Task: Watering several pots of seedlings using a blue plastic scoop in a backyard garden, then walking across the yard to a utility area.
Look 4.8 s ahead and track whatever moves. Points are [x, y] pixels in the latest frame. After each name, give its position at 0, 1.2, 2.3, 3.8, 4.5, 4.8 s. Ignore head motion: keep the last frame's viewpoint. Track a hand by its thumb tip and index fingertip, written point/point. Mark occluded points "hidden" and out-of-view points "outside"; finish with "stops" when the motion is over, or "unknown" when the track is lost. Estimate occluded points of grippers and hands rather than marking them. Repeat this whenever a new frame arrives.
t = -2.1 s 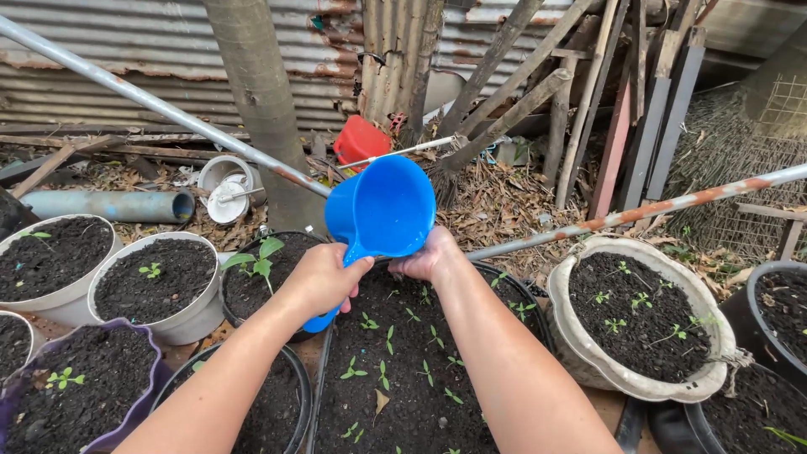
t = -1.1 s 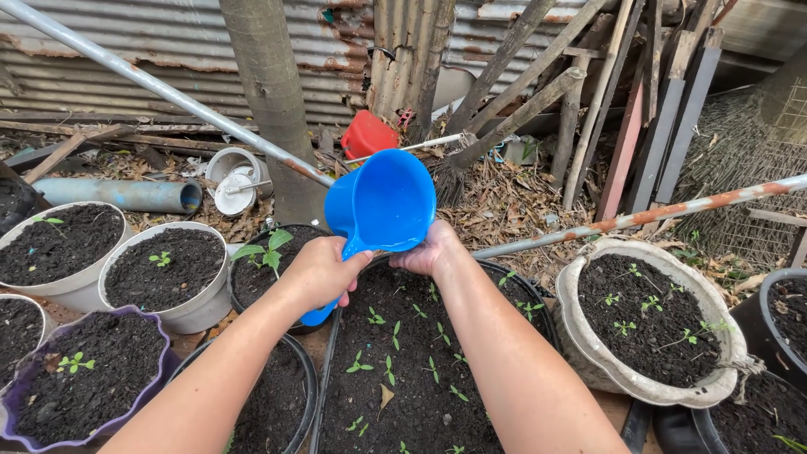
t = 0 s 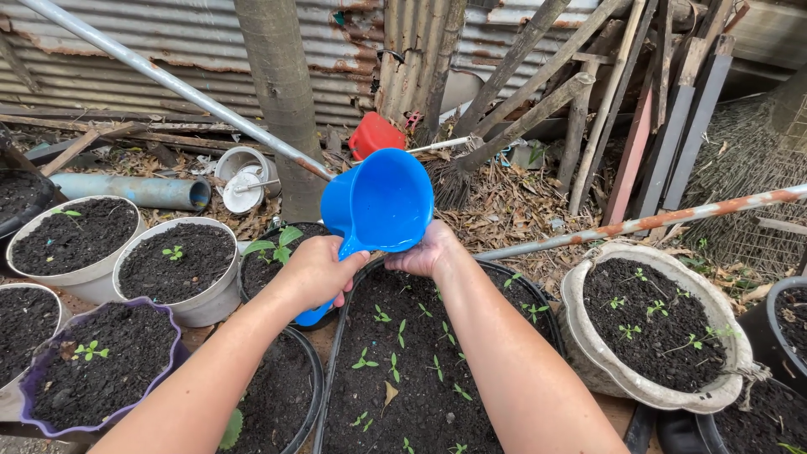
blue plastic water scoop: [377, 208] [378, 212] [418, 207] [411, 209] [374, 214] [365, 218]
left hand: [363, 254]/[351, 281] [362, 259]/[350, 287] [402, 251]/[389, 275] [395, 252]/[383, 277] [359, 262]/[347, 288] [350, 267]/[337, 295]
right hand: [408, 214]/[386, 234] [409, 214]/[382, 235] [444, 215]/[420, 233] [439, 215]/[415, 235] [408, 218]/[386, 241] [401, 219]/[380, 244]

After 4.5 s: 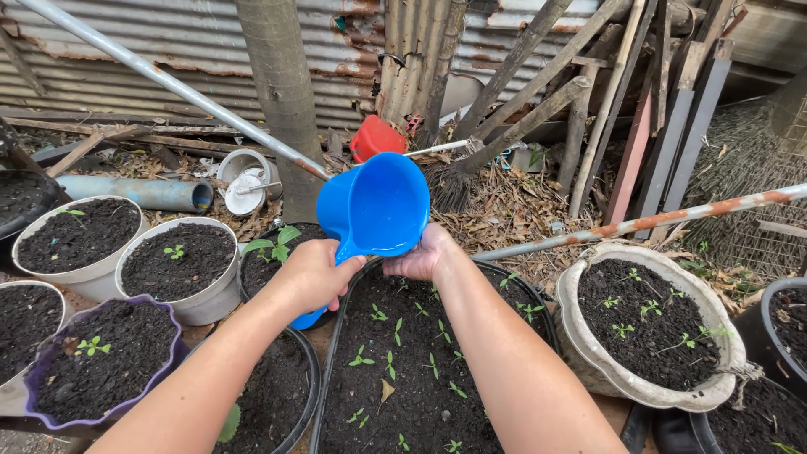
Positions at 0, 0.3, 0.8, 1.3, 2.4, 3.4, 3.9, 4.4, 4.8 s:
blue plastic water scoop: [373, 212] [365, 216] [359, 221] [364, 226] [385, 244] [389, 248] [387, 249] [399, 247] [419, 248]
left hand: [359, 259]/[347, 284] [349, 264]/[337, 291] [345, 270]/[334, 298] [349, 273]/[338, 302] [369, 298]/[356, 325] [374, 302]/[359, 329] [372, 303]/[357, 330] [381, 299]/[367, 325] [399, 302]/[385, 328]
right hand: [407, 218]/[386, 241] [401, 219]/[380, 244] [398, 218]/[375, 247] [405, 216]/[376, 247] [424, 234]/[398, 266] [430, 235]/[402, 271] [429, 235]/[401, 270] [435, 240]/[406, 266] [451, 246]/[422, 267]

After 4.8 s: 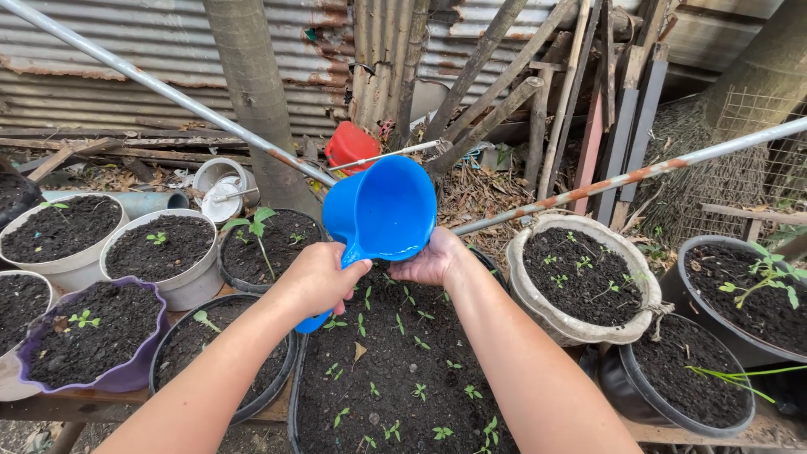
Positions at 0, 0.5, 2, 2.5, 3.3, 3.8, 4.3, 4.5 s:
blue plastic water scoop: [380, 216] [391, 221] [408, 230] [417, 237] [428, 245] [433, 245] [443, 245] [444, 246]
left hand: [365, 264]/[353, 287] [374, 268]/[362, 293] [391, 279]/[376, 304] [397, 285]/[382, 310] [407, 293]/[390, 319] [406, 291]/[391, 308] [413, 289]/[397, 299] [414, 290]/[399, 302]
right hand: [414, 224]/[390, 246] [422, 228]/[400, 253] [437, 241]/[414, 263] [445, 247]/[421, 270] [458, 255]/[433, 278] [475, 263]/[447, 282] [487, 268]/[461, 289] [485, 265]/[456, 286]

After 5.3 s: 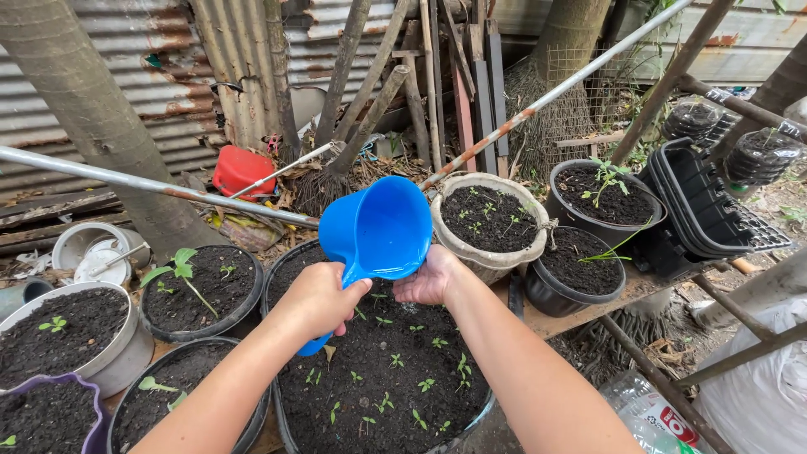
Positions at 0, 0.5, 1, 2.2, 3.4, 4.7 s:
blue plastic water scoop: [376, 235] [375, 236] [375, 241] [368, 269] [322, 276] [300, 247]
left hand: [363, 281]/[353, 302] [364, 285]/[353, 307] [363, 290]/[353, 315] [353, 322]/[341, 350] [308, 333]/[296, 364] [288, 299]/[276, 328]
right hand: [412, 246]/[394, 272] [412, 249]/[395, 275] [410, 254]/[393, 279] [403, 277]/[388, 301] [366, 280]/[352, 308] [350, 257]/[337, 281]

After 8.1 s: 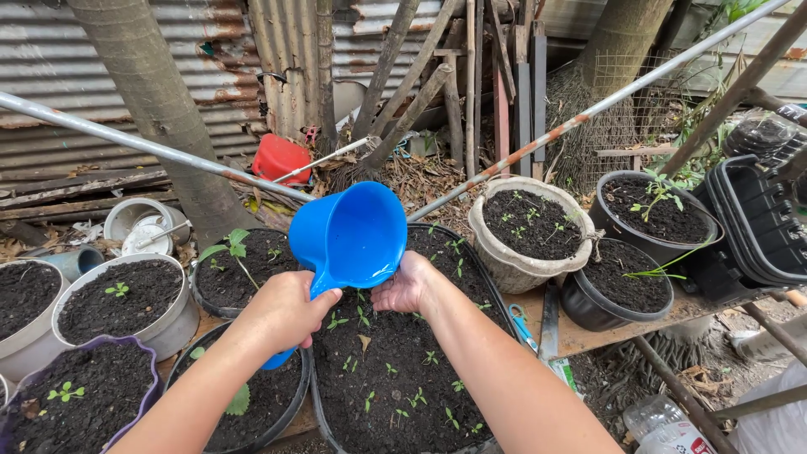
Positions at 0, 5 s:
blue plastic water scoop: [348, 242] [733, 313]
right hand: [385, 256]/[375, 281] [759, 331]/[774, 319]

